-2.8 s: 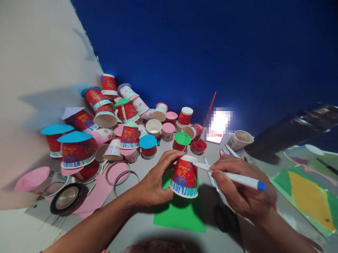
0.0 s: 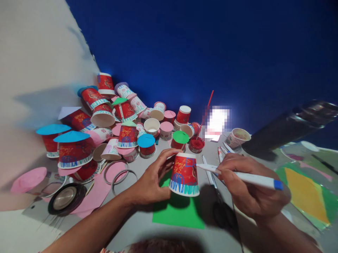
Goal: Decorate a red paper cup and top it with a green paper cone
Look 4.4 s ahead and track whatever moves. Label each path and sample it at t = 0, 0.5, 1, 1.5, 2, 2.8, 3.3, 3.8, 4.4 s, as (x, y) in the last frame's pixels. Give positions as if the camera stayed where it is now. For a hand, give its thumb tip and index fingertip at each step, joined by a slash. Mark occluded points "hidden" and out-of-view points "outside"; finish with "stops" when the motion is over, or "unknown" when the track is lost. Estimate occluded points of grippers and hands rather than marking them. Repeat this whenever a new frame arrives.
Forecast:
red paper cup with blue and green markings: (184, 174) (185, 176) (186, 176) (186, 177) (185, 173) (185, 184) (179, 159) (163, 151) (167, 150)
white marker with blue end: (240, 176) (231, 178) (239, 175) (233, 177) (236, 162) (204, 158) (203, 159) (212, 155) (215, 162)
left hand: (178, 195)/(182, 154) (177, 195)/(184, 155) (177, 196)/(185, 156) (176, 196)/(185, 156) (177, 194)/(182, 154) (177, 199)/(187, 157) (181, 181)/(172, 147) (162, 167)/(158, 135) (163, 166)/(164, 133)
right hand: (223, 170)/(218, 176) (216, 171)/(212, 179) (222, 167)/(219, 175) (217, 169)/(216, 178) (216, 158)/(213, 150) (197, 166)/(191, 155) (186, 174)/(191, 156) (206, 157)/(200, 147) (201, 164)/(199, 162)

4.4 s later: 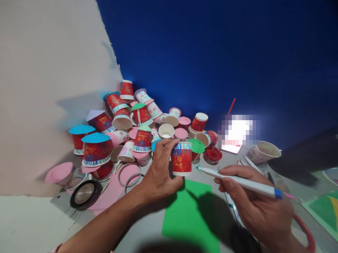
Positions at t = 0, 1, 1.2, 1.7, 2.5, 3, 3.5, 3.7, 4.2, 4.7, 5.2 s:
red paper cup with blue and green markings: (182, 159) (185, 170) (185, 170) (184, 169) (186, 172) (186, 171) (185, 170) (185, 169) (188, 171) (187, 171) (190, 174)
white marker with blue end: (240, 181) (221, 195) (221, 194) (220, 198) (222, 195) (232, 196) (230, 203) (229, 202) (223, 208) (235, 205) (228, 205)
left hand: (177, 175)/(181, 141) (180, 186)/(188, 151) (180, 187)/(189, 152) (180, 186)/(188, 151) (181, 187)/(191, 154) (180, 188)/(189, 154) (181, 187)/(187, 153) (180, 185)/(188, 152) (182, 188)/(190, 155) (181, 187)/(188, 154) (183, 191)/(193, 158)
right hand: (223, 180)/(220, 177) (207, 190)/(203, 189) (206, 190)/(202, 188) (205, 193)/(202, 193) (208, 189)/(204, 190) (216, 189)/(210, 190) (214, 195)/(207, 199) (214, 196)/(208, 199) (206, 200)/(201, 202) (216, 198)/(212, 201) (211, 198)/(205, 200)

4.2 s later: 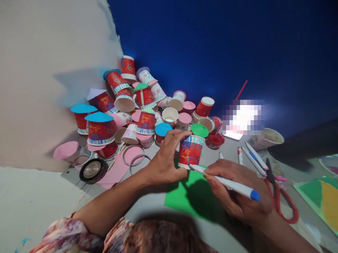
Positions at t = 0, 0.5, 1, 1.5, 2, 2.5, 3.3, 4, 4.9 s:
red paper cup with blue and green markings: (191, 152) (190, 151) (192, 155) (192, 155) (190, 155) (192, 156) (193, 152) (198, 163) (190, 164)
white marker with blue end: (226, 181) (237, 179) (230, 179) (234, 180) (241, 179) (234, 179) (271, 170) (251, 148) (235, 159)
left hand: (184, 167)/(194, 136) (183, 166)/(192, 135) (185, 169)/(197, 139) (185, 170)/(195, 139) (183, 170)/(193, 138) (186, 171)/(196, 140) (185, 168)/(191, 135) (191, 178)/(195, 142) (181, 143)/(206, 155)
right hand: (209, 175)/(205, 177) (218, 174)/(215, 176) (213, 174)/(208, 176) (218, 173)/(213, 177) (220, 172)/(215, 175) (216, 172)/(212, 176) (242, 163)/(240, 152) (235, 144)/(229, 138) (220, 158)/(218, 155)

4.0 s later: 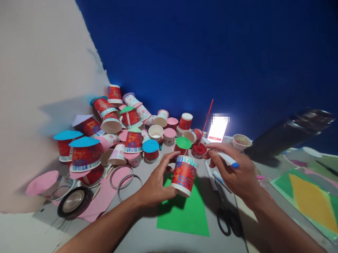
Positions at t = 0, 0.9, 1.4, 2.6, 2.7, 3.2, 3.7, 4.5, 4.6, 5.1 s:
red paper cup with blue and green markings: (184, 176) (177, 177) (183, 163) (180, 167) (181, 167) (182, 171) (181, 167) (177, 169) stops
white marker with blue end: (221, 155) (211, 166) (209, 165) (258, 126) (252, 127) (237, 173) (231, 174) (223, 176) stops
left hand: (181, 193)/(180, 156) (168, 158)/(191, 167) (188, 181)/(174, 145) (179, 180)/(169, 152) (179, 179)/(169, 153) (178, 181)/(172, 156) (175, 159)/(175, 156) (168, 157)/(170, 155) (165, 157)/(169, 154) (169, 166)/(168, 152)
right hand: (209, 153)/(204, 148) (200, 167)/(197, 165) (207, 169)/(197, 166) (252, 119)/(240, 122) (254, 122)/(237, 130) (237, 163)/(227, 173) unknown

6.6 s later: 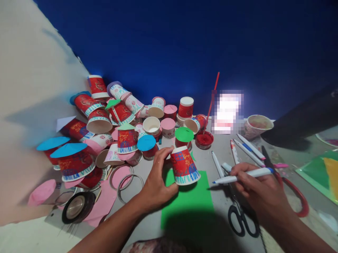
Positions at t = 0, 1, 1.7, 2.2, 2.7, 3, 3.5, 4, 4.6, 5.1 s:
red paper cup with blue and green markings: (184, 166) (176, 165) (170, 162) (172, 154) (183, 166) (184, 165) (181, 167) (177, 164) (180, 159) (177, 158)
white marker with blue end: (243, 176) (243, 178) (237, 180) (226, 177) (216, 170) (217, 173) (229, 180) (222, 180) (206, 173) (206, 177)
left hand: (174, 182)/(174, 151) (172, 179)/(172, 150) (165, 176)/(172, 150) (154, 155)/(182, 160) (179, 180)/(171, 151) (177, 178)/(172, 151) (174, 180)/(174, 151) (176, 175)/(174, 151) (173, 167)/(173, 146) (171, 167)/(172, 146)
right hand: (234, 170)/(232, 176) (232, 172)/(231, 177) (225, 176)/(219, 169) (221, 180)/(213, 169) (230, 182)/(209, 164) (221, 180)/(207, 166) (222, 180)/(212, 170) (221, 182)/(209, 171) (217, 177)/(204, 166) (230, 162)/(230, 166)

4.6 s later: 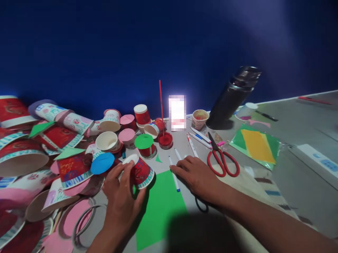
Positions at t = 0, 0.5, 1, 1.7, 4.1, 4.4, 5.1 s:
red paper cup with blue and green markings: (140, 172) (138, 172) (137, 175) (134, 186) stops
left hand: (140, 182)/(132, 161) (138, 183)/(130, 162) (134, 187)/(131, 167) (136, 183)/(135, 166) outside outside/(102, 251) (98, 252)/(108, 233)
right hand: (183, 174)/(170, 168) (189, 157)/(190, 160) (186, 157)/(188, 163) (189, 143)/(191, 150) unknown

